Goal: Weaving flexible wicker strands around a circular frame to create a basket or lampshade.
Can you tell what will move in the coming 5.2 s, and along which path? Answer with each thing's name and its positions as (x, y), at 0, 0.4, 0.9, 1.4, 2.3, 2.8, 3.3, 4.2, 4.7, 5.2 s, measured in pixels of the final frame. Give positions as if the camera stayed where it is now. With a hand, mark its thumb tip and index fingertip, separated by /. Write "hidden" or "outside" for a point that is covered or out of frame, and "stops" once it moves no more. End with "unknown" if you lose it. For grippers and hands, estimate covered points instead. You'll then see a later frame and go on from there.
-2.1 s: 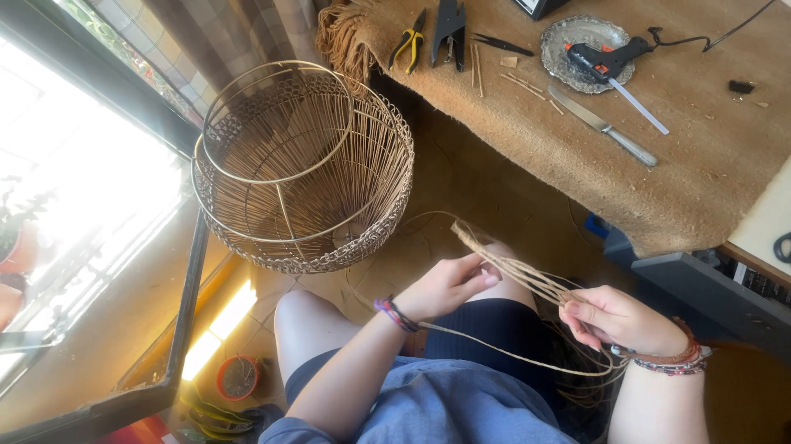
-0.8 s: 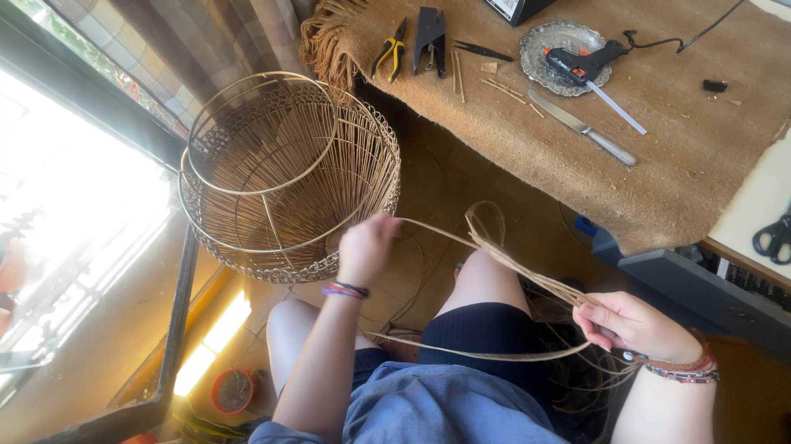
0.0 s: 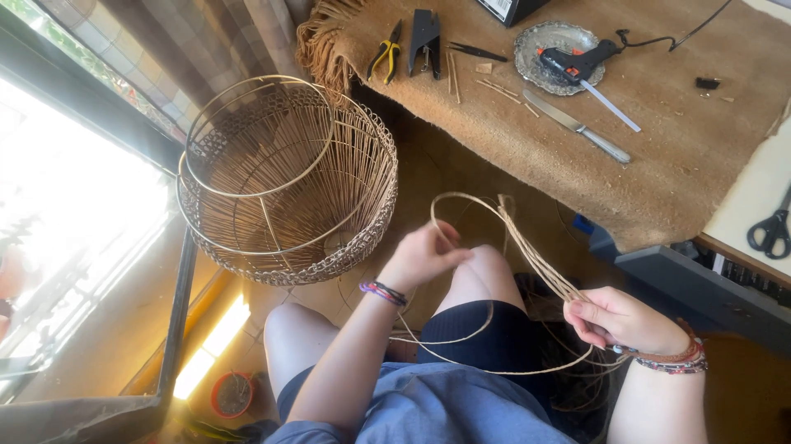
bundle of wicker strands: (541, 265) (532, 274) (527, 280) (527, 280) (539, 269) (552, 268) (566, 267) (643, 263) (701, 309) (692, 372)
single long wicker strand: (436, 210) (413, 327) (367, 270) (360, 284) (452, 236) (426, 223) (422, 211) (446, 217) (521, 236) (423, 265)
left hand: (473, 255)/(456, 244) (500, 274)/(482, 274) (495, 274)/(487, 268) (489, 276)/(485, 270) (434, 259)/(428, 245) (399, 249)/(396, 253) (391, 215)/(391, 234) (442, 248)/(439, 250) (492, 261)/(510, 256) (515, 289)/(520, 285)
right hand: (567, 305)/(584, 332) (565, 308)/(582, 336) (556, 313)/(579, 339) (559, 311)/(578, 336) (576, 304)/(593, 334) (589, 307)/(607, 336) (611, 311)/(631, 344) (705, 327)/(704, 369) outside outside

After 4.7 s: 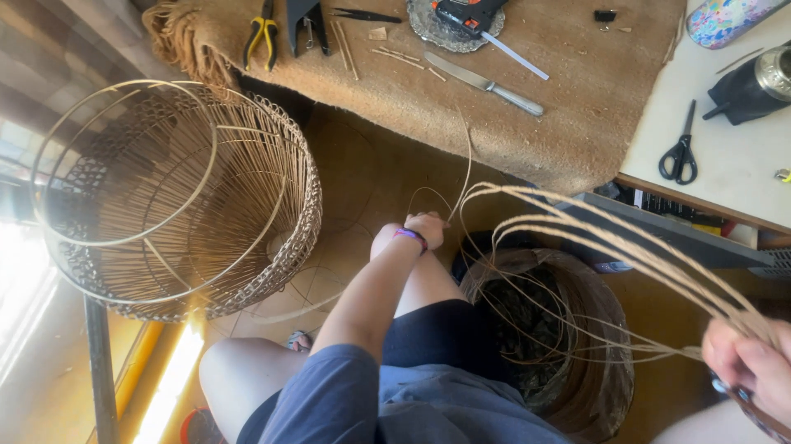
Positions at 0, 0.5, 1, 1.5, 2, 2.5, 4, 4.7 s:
bundle of wicker strands: (630, 247) (631, 305) (521, 246) (530, 313) stops
single long wicker strand: (457, 203) (368, 252) (408, 219) (443, 262) (410, 266) (358, 221) (560, 240) (569, 237)
black-handled scissors: (682, 148) (682, 148) (682, 148) (682, 148) (682, 148) (682, 148) (690, 143) (638, 242)
left hand: (433, 235)/(451, 225) (464, 254)/(469, 249) (469, 238)/(465, 244) (344, 260)/(353, 257) (365, 283)/(372, 287) (133, 327)/(128, 319) (547, 243)/(547, 255) (545, 242)/(538, 257)
right hand: (739, 339)/(731, 378) (779, 372)/(773, 409) (539, 270)/(561, 221) (538, 267)/(533, 269) (466, 268)/(465, 275) (537, 250)/(540, 271) (686, 157)/(709, 151) (624, 258)/(619, 239)

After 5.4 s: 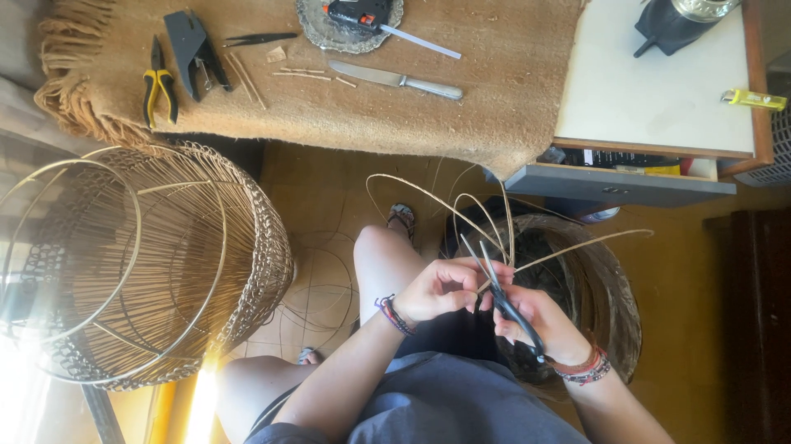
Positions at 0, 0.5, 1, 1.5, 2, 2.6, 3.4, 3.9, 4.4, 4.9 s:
single long wicker strand: (484, 286) (510, 300) (549, 293) (522, 278) (408, 243) (244, 202) (9, 166) (43, 276) (113, 389) (138, 377)
black-handled scissors: (501, 296) (539, 275) (635, 308) (588, 298) (479, 186) (330, 87) (312, 78) stops
yellow and black pliers: (158, 81) (158, 81) (158, 81) (158, 81) (158, 81) (158, 81) (144, 68) (164, 159) (216, 315) (225, 334)
left hand: (477, 299)/(473, 308) (504, 307)/(499, 321) (531, 300)/(521, 312) (516, 278)/(518, 288) (400, 255)/(410, 244) (241, 218)/(247, 194) (11, 173)/(32, 159) (56, 291)/(80, 292) (122, 410)/(149, 398) (143, 395)/(163, 393)
right hand: (487, 323)/(488, 314) (507, 292)/(516, 256) (632, 333)/(639, 310) (578, 324)/(590, 299) (485, 223)/(485, 193) (346, 103)/(335, 77) (144, 120)/(136, 54) (194, 208)/(160, 187) (243, 307)/(191, 320) (236, 327)/(208, 334)

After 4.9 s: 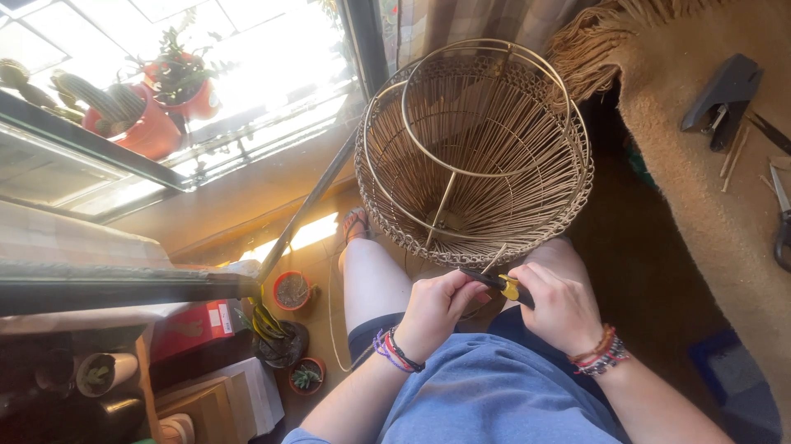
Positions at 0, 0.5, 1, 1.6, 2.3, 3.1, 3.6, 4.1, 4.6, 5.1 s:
single long wicker strand: (487, 265) (508, 228) (504, 228) (500, 243) (496, 243) (488, 249) (485, 246) (512, 231) (591, 205) (562, 206)
yellow and black pliers: (507, 286) (515, 259) (516, 256) (511, 266) (520, 261) (525, 254) (529, 254) (551, 238) (744, 198) (750, 187)
left hand: (480, 280)/(483, 291) (491, 247)/(495, 261) (486, 254)/(491, 256) (494, 260)/(495, 262) (487, 258)/(498, 262) (484, 262)/(495, 256) (485, 265)/(503, 248) (499, 251)/(524, 233) (587, 215)/(590, 226) (578, 203)/(578, 200)
right hand: (525, 296)/(508, 277) (533, 270)/(520, 249) (533, 266)/(517, 242) (532, 271)/(515, 256) (545, 272)/(533, 254) (546, 267)/(529, 244) (554, 267)/(539, 250) (549, 254)/(542, 240) (710, 219)/(760, 200) (644, 193)/(655, 172)

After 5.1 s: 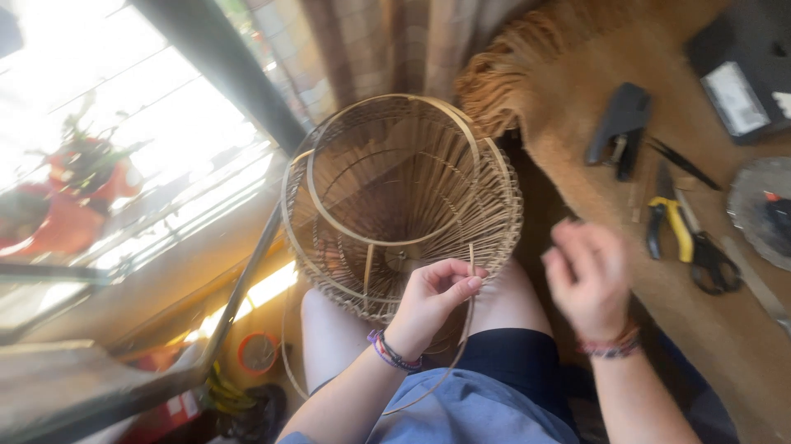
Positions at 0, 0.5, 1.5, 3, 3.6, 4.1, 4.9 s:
single long wicker strand: (472, 281) (413, 302) (398, 289) (353, 320) (355, 327) (365, 256) (366, 253)
yellow and black pliers: (665, 212) (665, 212) (665, 212) (665, 212) (669, 206) (607, 213) (402, 270)
left hand: (486, 278)/(487, 272) (359, 259)/(377, 261) (366, 245)/(368, 241) (365, 244)/(363, 248) (363, 246)/(369, 255) (360, 249)/(370, 263) (363, 250)/(371, 266)
right hand: (554, 249)/(558, 230) (389, 256)/(386, 262) (360, 231)/(357, 231) (404, 278)/(393, 274) (651, 232)/(695, 229) (594, 266)/(589, 224) (428, 301)/(409, 284)

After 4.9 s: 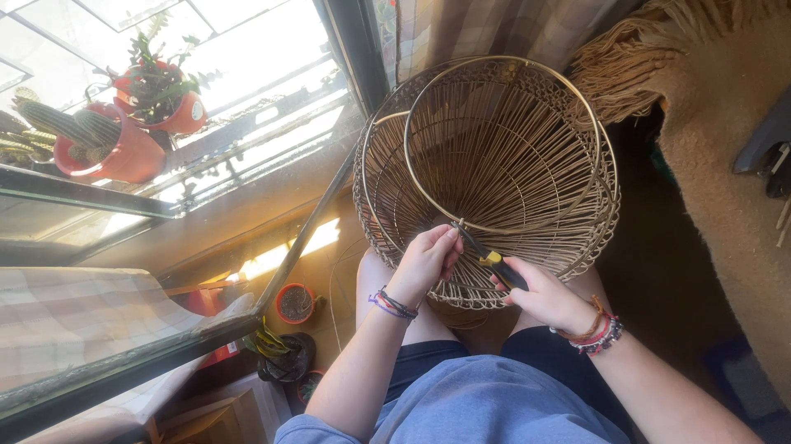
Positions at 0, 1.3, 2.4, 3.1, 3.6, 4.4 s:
yellow and black pliers: (489, 258) (493, 255) (492, 254) (490, 258) (484, 260) (514, 281)
left hand: (454, 231)/(461, 250) (453, 231)/(464, 246) (452, 240)/(465, 257) (452, 245)/(462, 263) (442, 219)/(465, 217) (452, 221)/(459, 221)
right hand: (515, 295)/(493, 273) (512, 283)/(495, 277) (512, 274)/(500, 273) (512, 275)/(499, 271) (502, 277)/(492, 274) (537, 307)/(517, 266)

